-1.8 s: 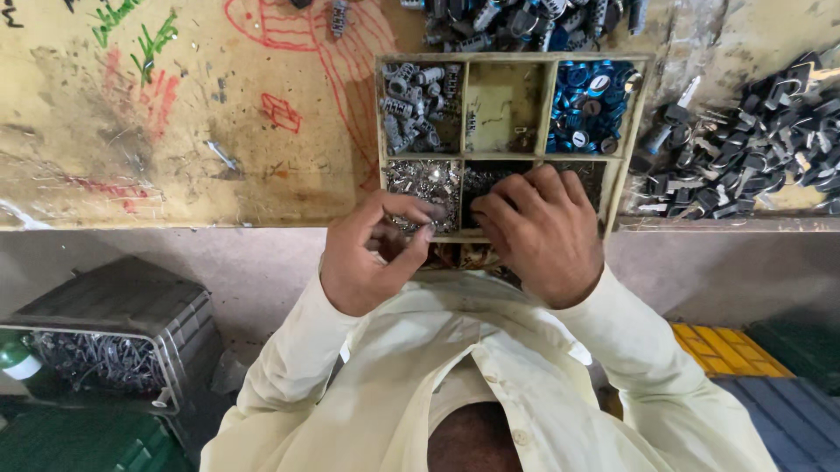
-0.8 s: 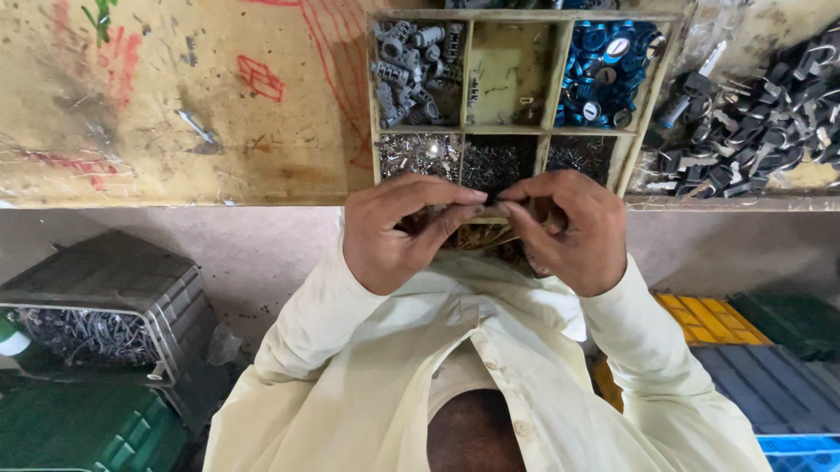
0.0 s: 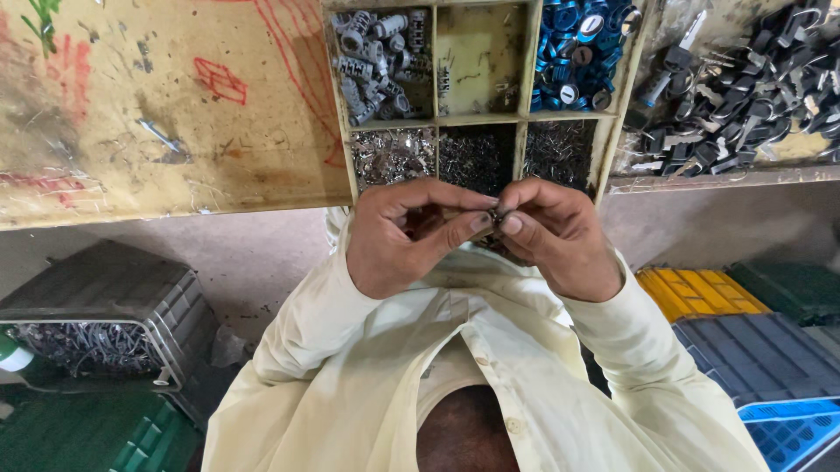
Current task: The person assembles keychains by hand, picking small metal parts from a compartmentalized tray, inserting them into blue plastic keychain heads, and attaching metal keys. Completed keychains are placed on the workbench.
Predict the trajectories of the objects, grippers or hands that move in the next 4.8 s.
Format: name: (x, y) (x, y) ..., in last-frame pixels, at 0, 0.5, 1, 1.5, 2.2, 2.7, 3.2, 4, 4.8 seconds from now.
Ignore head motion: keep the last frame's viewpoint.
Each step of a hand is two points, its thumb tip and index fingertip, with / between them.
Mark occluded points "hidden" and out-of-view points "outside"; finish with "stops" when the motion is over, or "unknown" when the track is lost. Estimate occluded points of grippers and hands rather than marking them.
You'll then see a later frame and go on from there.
gray lock cylinder: hidden hidden hidden hidden hidden hidden hidden (383, 106) (483, 223)
tiny metal shutter piece: (495, 215) (490, 213) (490, 220) (533, 222) (541, 202) (503, 238) (407, 237) (383, 179) (467, 215)
left hand: (477, 225)/(482, 209) (476, 220)/(484, 201) (486, 231)/(490, 214) (525, 242)/(526, 219) (531, 207)/(546, 199) (490, 249)/(492, 241) (401, 249)/(411, 237) (384, 185)/(373, 168) (465, 235)/(445, 221)
right hand: (514, 220)/(507, 214) (504, 224)/(512, 209) (543, 169)/(553, 164) (597, 176)/(600, 172) (553, 209)/(574, 209) (505, 239)/(527, 236) (428, 243)/(411, 224) (413, 117)/(420, 94) (500, 221)/(489, 199)

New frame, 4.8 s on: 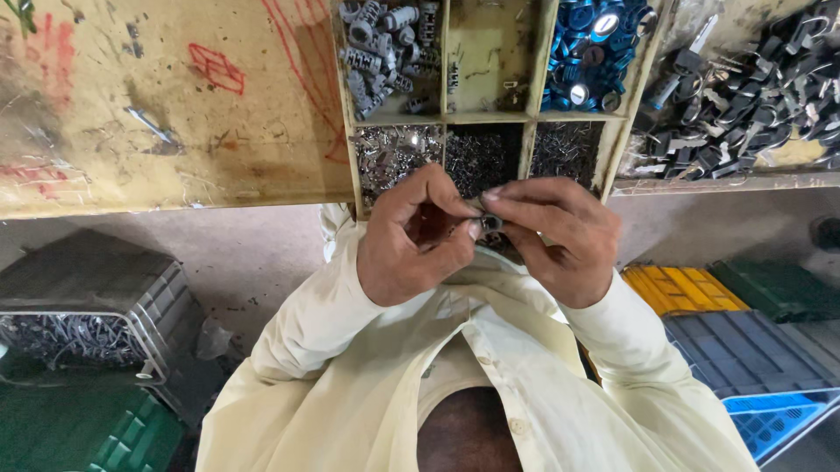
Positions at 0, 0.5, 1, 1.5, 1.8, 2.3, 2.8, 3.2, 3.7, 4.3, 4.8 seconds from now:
black keys with attached lock cylinder: (652, 108) (652, 108) (652, 108) (652, 108) (652, 108) (652, 108) (674, 140) (561, 203) (537, 215) (516, 224) (522, 273)
gray lock cylinder: (491, 224) (489, 213) (488, 223) (519, 207) (510, 198) (518, 251) (528, 237) (519, 230) (493, 226) (473, 229) (493, 298)
blue lock cap: hidden hidden hidden (557, 191) (519, 191) (525, 258) (543, 241) (535, 234) (510, 227) (492, 230) (510, 290)
left hand: (473, 237)/(453, 223) (483, 222)/(465, 203) (478, 234)/(488, 211) (512, 236)/(527, 179) (495, 221)/(507, 181) (510, 275)/(521, 256) (526, 254)/(544, 225) (521, 245)/(540, 220) (495, 240)/(511, 213) (473, 249)/(484, 223) (452, 269)/(438, 211)
right hand: (507, 222)/(498, 200) (504, 214)/(503, 207) (490, 243)/(502, 221) (564, 189)/(569, 161) (542, 203)/(555, 192) (547, 255)/(541, 245) (687, 163)/(720, 156) (576, 230)/(602, 203) (546, 237)/(578, 220) (531, 245)/(566, 233) (543, 255)/(536, 224)

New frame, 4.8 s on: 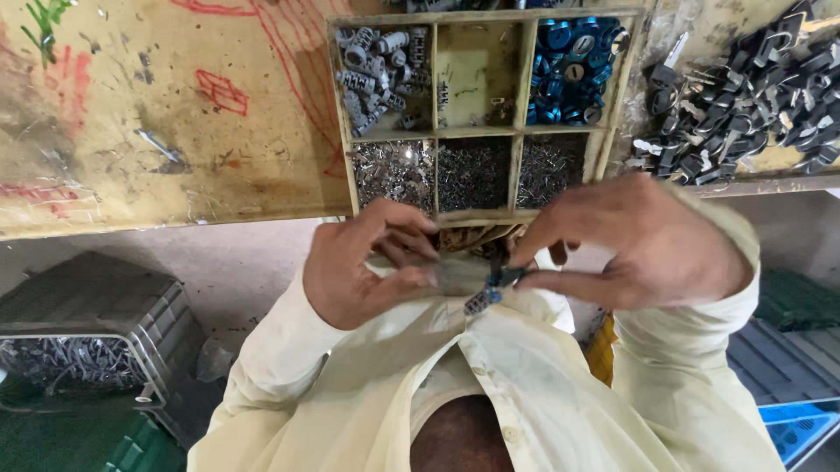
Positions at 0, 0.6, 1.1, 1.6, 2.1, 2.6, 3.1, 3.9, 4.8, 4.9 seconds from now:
tiny metal shutter piece: hidden hidden (424, 256) (464, 206) (443, 202) (491, 213) (467, 191) (494, 219) (473, 211) (469, 209)
left hand: (439, 276)/(424, 222) (400, 225)/(390, 210) (418, 261)/(423, 239) (455, 215)/(456, 197) (434, 207)/(436, 190) (472, 220)/(479, 203) (456, 205)/(460, 182) (476, 225)/(482, 211) (460, 227)/(464, 204) (461, 225)/(458, 199)
right hand: (523, 258)/(515, 229) (481, 191)/(485, 172) (469, 222)/(479, 194) (495, 212)/(509, 199) (473, 196)/(474, 185) (507, 212)/(508, 207) (499, 202)/(502, 192) (513, 215)/(504, 218) (488, 218)/(499, 207) (488, 210)/(503, 200)

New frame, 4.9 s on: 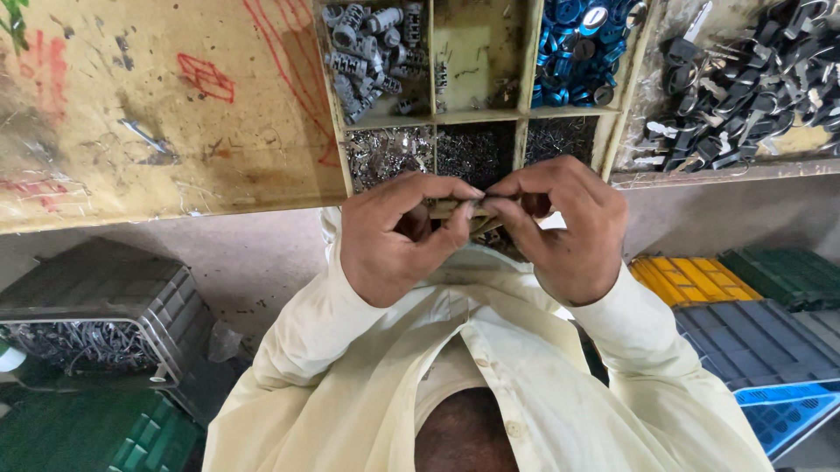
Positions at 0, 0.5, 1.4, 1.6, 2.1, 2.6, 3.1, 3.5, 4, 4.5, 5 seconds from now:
gray lock cylinder: hidden hidden hidden hidden hidden hidden (489, 225) (476, 226) (509, 221) (486, 213) (518, 206)
tiny metal shutter piece: (476, 201) (468, 213) (510, 200) (507, 200) (459, 224) (392, 203) (464, 224) hidden hidden hidden hidden
left hand: (468, 218)/(465, 190) (461, 223)/(469, 209) (489, 205)/(510, 199) (490, 202)/(511, 198) (450, 234)/(456, 215) (393, 207)/(385, 200) (457, 232)/(448, 222) (463, 238)/(442, 222) (497, 238)/(496, 204) (478, 246)/(490, 216) (512, 232)/(529, 183)
right hand: (497, 201)/(513, 192) (553, 167)/(565, 163) (511, 209)/(539, 213) (512, 207)/(536, 207) (481, 235)/(474, 223) (395, 46)/(380, 40) (494, 228)/(516, 188) (488, 220)/(485, 206) (504, 219)/(528, 199) (585, 71)/(609, 51) (605, 114)/(617, 104)

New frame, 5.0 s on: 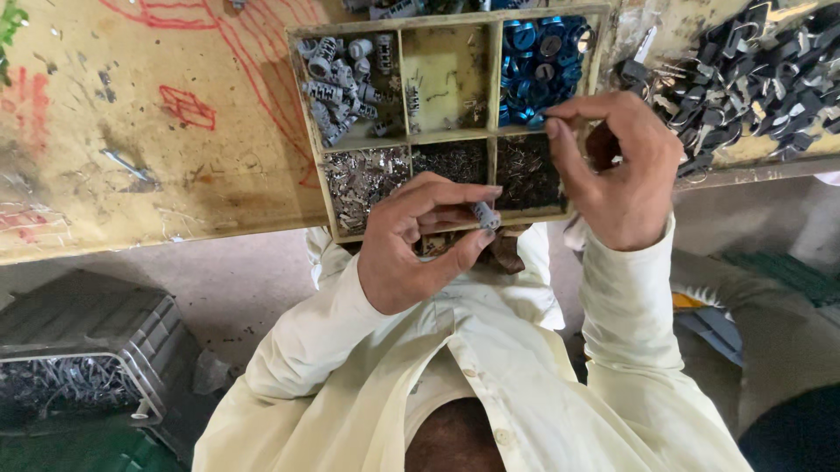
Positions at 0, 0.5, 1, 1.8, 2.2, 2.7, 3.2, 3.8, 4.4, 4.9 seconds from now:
gray lock cylinder: (487, 216) (475, 224) (465, 254) (463, 236) (450, 241) (447, 253) (598, 86) stops
blue lock cap: (538, 119) (489, 217) (471, 260) (480, 239) (466, 240) (465, 253) (600, 103) stops
black-headed keys on a ring: (634, 77) (634, 77) (634, 77) (659, 187) (495, 243) (491, 256) (605, 121) stops
tiny metal shutter piece: hidden hidden hidden hidden hidden hidden hidden (380, 210) (378, 217) (404, 243)
left hand: (480, 241)/(492, 193) (466, 233)/(481, 207) (466, 262)/(480, 249) (470, 250)/(483, 224) (456, 252)/(462, 230) (456, 267)/(461, 236) (377, 212)/(370, 200) (376, 223)/(356, 207) (370, 224)/(360, 212) (391, 259)/(395, 240)
right hand: (560, 126)/(569, 117) (507, 221)/(511, 203) (501, 253)/(501, 244) (671, 181)/(661, 162) (495, 260)/(504, 233) (491, 269)/(501, 250) (525, 160)/(524, 158) (446, 210)/(442, 199) (446, 218)/(444, 206) (470, 229)/(469, 213)

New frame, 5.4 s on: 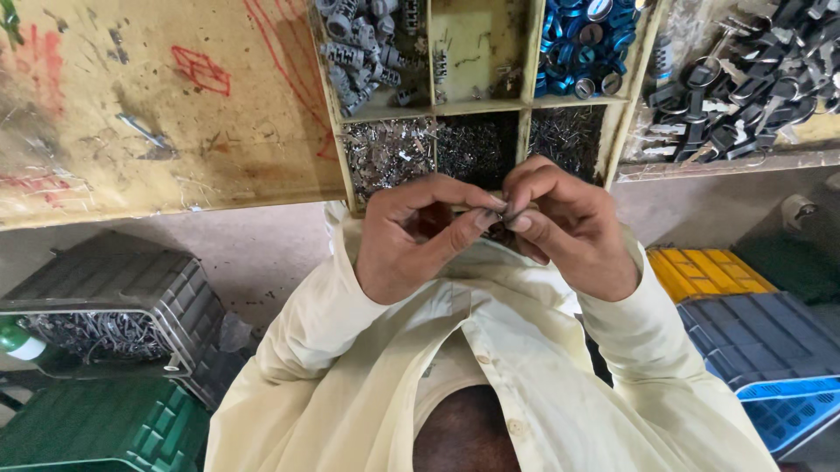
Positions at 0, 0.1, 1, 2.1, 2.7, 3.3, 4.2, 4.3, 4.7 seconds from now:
tiny metal shutter piece: (501, 214) (499, 214) (500, 221) (531, 206) (513, 197) (396, 230) (448, 221) (451, 219) hidden
left hand: (482, 220)/(494, 204) (480, 221)/(491, 204) (496, 230)/(504, 213) (508, 209)/(532, 207) (497, 204)/(513, 191) (398, 239)/(393, 225) (429, 230)/(420, 215) (436, 228)/(428, 212) (450, 237)/(430, 219)
right hand: (519, 217)/(516, 212) (517, 218)/(513, 212) (554, 159)/(564, 154) (534, 213)/(564, 211) (515, 202)/(545, 205) (422, 243)/(404, 228) (498, 216)/(508, 188) (491, 224)/(510, 197) (483, 213)/(475, 201)

